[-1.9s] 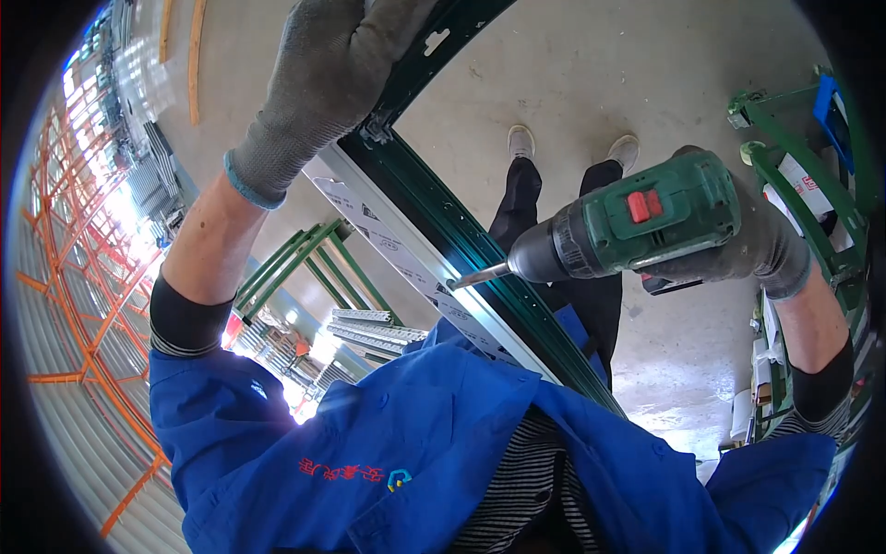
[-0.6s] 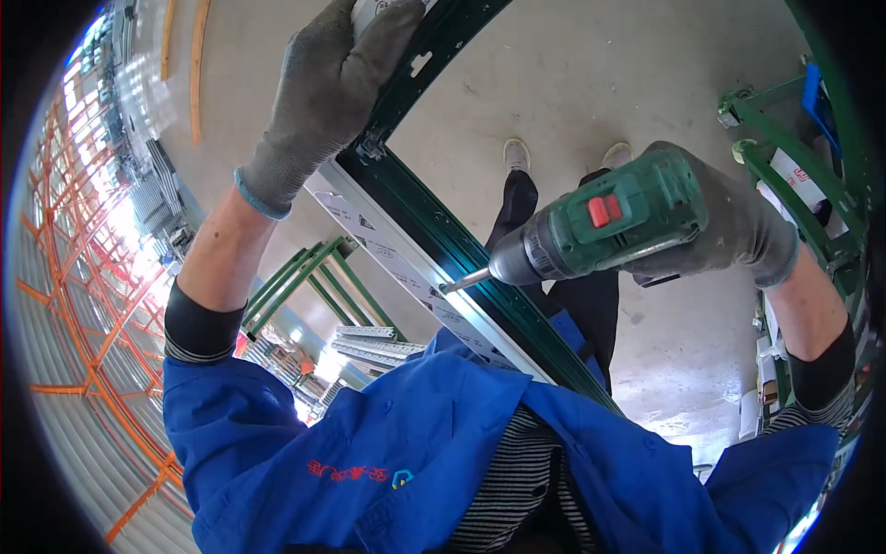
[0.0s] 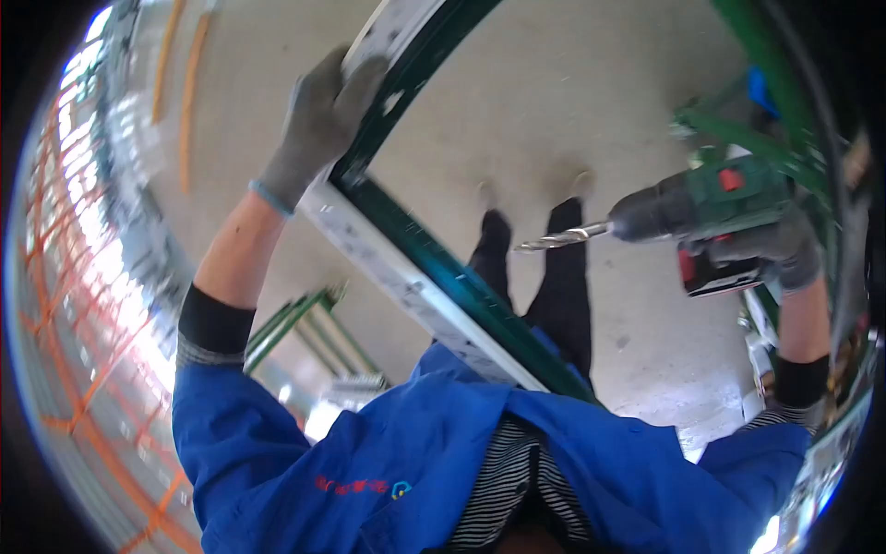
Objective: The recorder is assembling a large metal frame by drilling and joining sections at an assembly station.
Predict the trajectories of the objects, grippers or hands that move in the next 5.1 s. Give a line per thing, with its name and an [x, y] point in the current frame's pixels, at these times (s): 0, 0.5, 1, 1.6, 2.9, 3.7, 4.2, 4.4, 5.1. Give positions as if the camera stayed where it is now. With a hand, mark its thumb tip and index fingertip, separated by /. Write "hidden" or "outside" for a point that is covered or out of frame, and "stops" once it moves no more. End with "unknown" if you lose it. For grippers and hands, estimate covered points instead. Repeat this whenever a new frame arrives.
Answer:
green cordless drill: [713, 208] [675, 463] [701, 474] [714, 458] [689, 412] [690, 416] [686, 400] stops
left hand: [376, 67]/[370, 62] [376, 56]/[361, 21] [416, 214]/[348, 186] [531, 332]/[509, 300] [532, 363]/[534, 354] [528, 362]/[535, 356] [527, 364]/[532, 355] [532, 363]/[537, 353] [523, 361]/[522, 350]
right hand: [715, 263]/[702, 204] [656, 481]/[679, 464] [678, 487]/[710, 474] [701, 470]/[715, 454] [694, 423]/[696, 405] [696, 427]/[693, 412] [698, 412]/[696, 391] stops

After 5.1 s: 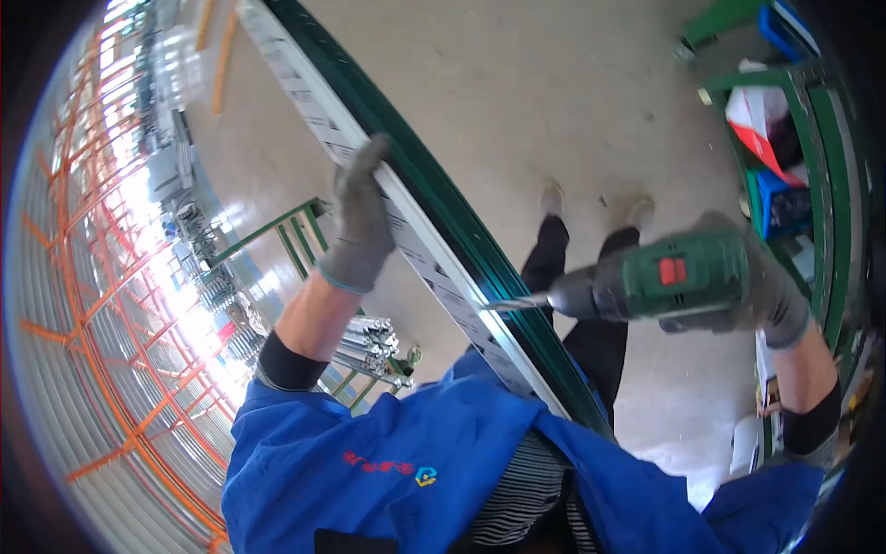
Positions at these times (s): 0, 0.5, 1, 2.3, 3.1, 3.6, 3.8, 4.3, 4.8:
green cordless drill: [662, 280] [669, 275] [649, 299] [641, 292] [641, 287] [648, 265] [648, 262] stops
right hand: [676, 328]/[668, 264] [679, 327]/[667, 269] [678, 320]/[644, 274] [657, 332]/[630, 278] [648, 341]/[637, 287] [659, 331]/[635, 268] [662, 326]/[639, 270] [655, 333]/[629, 276] [657, 318]/[632, 271]

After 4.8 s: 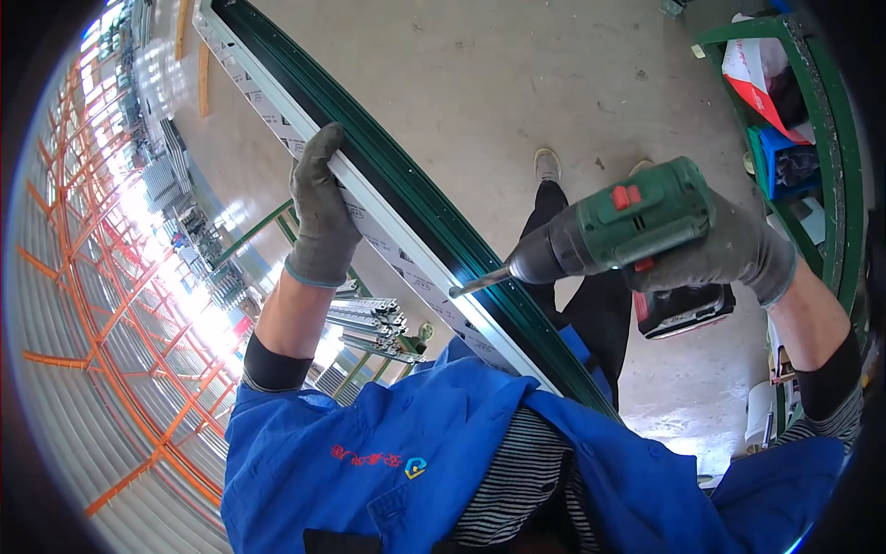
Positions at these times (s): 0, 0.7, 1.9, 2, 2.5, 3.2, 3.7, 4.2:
green cordless drill: [623, 226] [621, 228] [620, 229] [619, 233] [788, 233] [678, 512] [628, 540] [612, 533]
left hand: [329, 131]/[352, 132] [329, 133]/[353, 135] [332, 133]/[357, 132] [331, 136]/[357, 135] [333, 124]/[352, 121] [477, 209]/[482, 176] [569, 316]/[565, 277] [581, 369]/[599, 343]
right hand: [645, 294]/[611, 242] [642, 290]/[618, 239] [647, 299]/[618, 220] [647, 300]/[614, 232] [770, 293]/[759, 239] [658, 509]/[674, 507] [619, 535]/[640, 541] [600, 525]/[607, 530]

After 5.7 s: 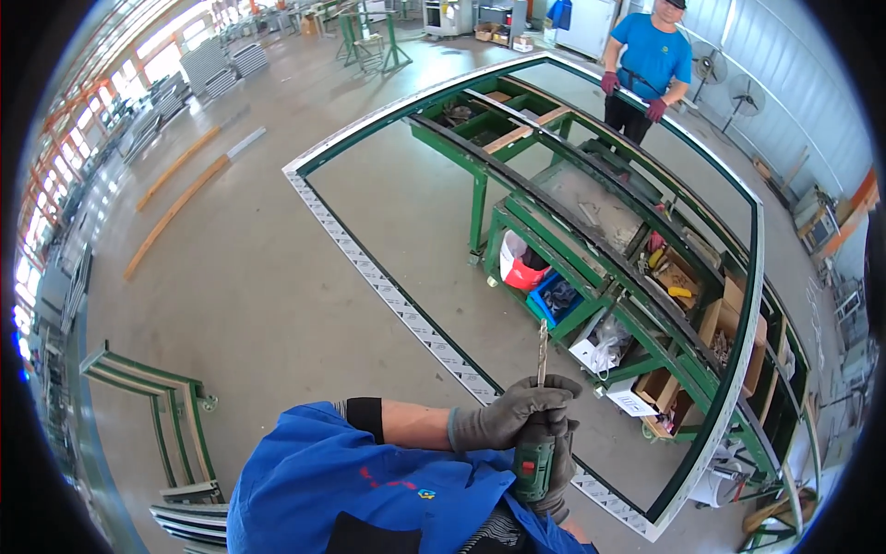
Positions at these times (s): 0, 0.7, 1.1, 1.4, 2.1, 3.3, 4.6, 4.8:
green cordless drill: [534, 454] [522, 456] [507, 457] [512, 455] [630, 434] [604, 338] [574, 378] [571, 377]
left hand: [564, 398]/[576, 395] [517, 353]/[547, 369] [468, 329]/[488, 337] [458, 322]/[478, 336] [509, 350]/[516, 356] [406, 320]/[421, 324] [415, 326]/[428, 337] [417, 331]/[431, 344]
right hand: [523, 443]/[549, 425] [510, 463]/[539, 428] [496, 471]/[525, 427] [501, 470]/[524, 425] [631, 459]/[631, 406] [609, 359]/[599, 342] [592, 392]/[573, 370] [589, 392]/[571, 372]

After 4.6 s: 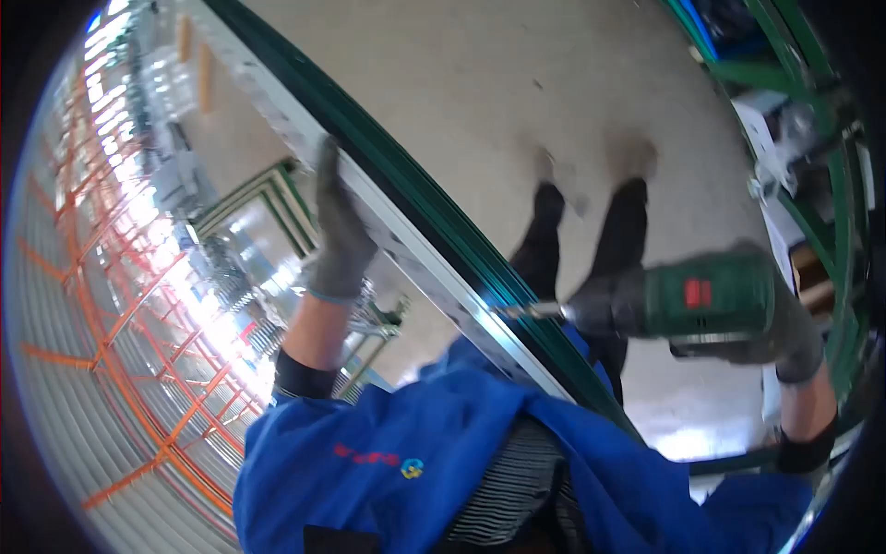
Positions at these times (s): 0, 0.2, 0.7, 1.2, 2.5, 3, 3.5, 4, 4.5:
green cordless drill: [681, 302] [676, 301] [681, 296] [674, 308] [670, 316] [672, 283] stops
right hand: [689, 356]/[686, 293] [682, 358]/[678, 295] [682, 352]/[679, 286] [692, 356]/[686, 286] [690, 359]/[667, 295] [689, 330]/[671, 267] [690, 321]/[673, 279] [688, 330]/[673, 275] [685, 320]/[673, 268]

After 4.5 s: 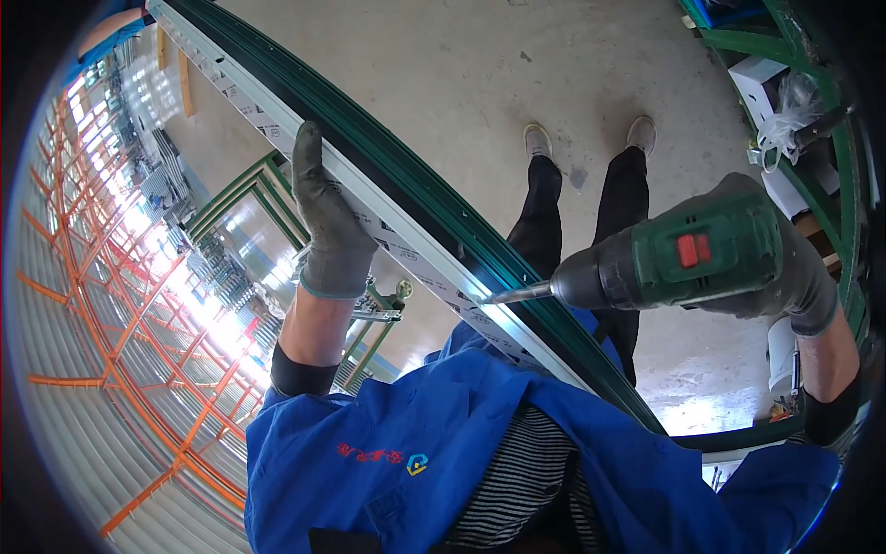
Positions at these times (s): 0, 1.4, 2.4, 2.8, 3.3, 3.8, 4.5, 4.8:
green cordless drill: [678, 259] [653, 244] [655, 247] [650, 243] [648, 242] [733, 230] [700, 500] [724, 494]
left hand: [313, 126]/[351, 123] [315, 125]/[352, 125] [314, 126]/[356, 128] [315, 127]/[353, 128] [317, 123]/[355, 123] [321, 116]/[358, 117] [523, 199]/[486, 166] [600, 274]/[558, 221]
right hand: [694, 299]/[680, 247] [677, 281]/[657, 217] [673, 286]/[657, 221] [676, 282]/[657, 210] [675, 282]/[658, 208] [739, 286]/[730, 221] [706, 510]/[735, 480] [710, 506]/[738, 495]

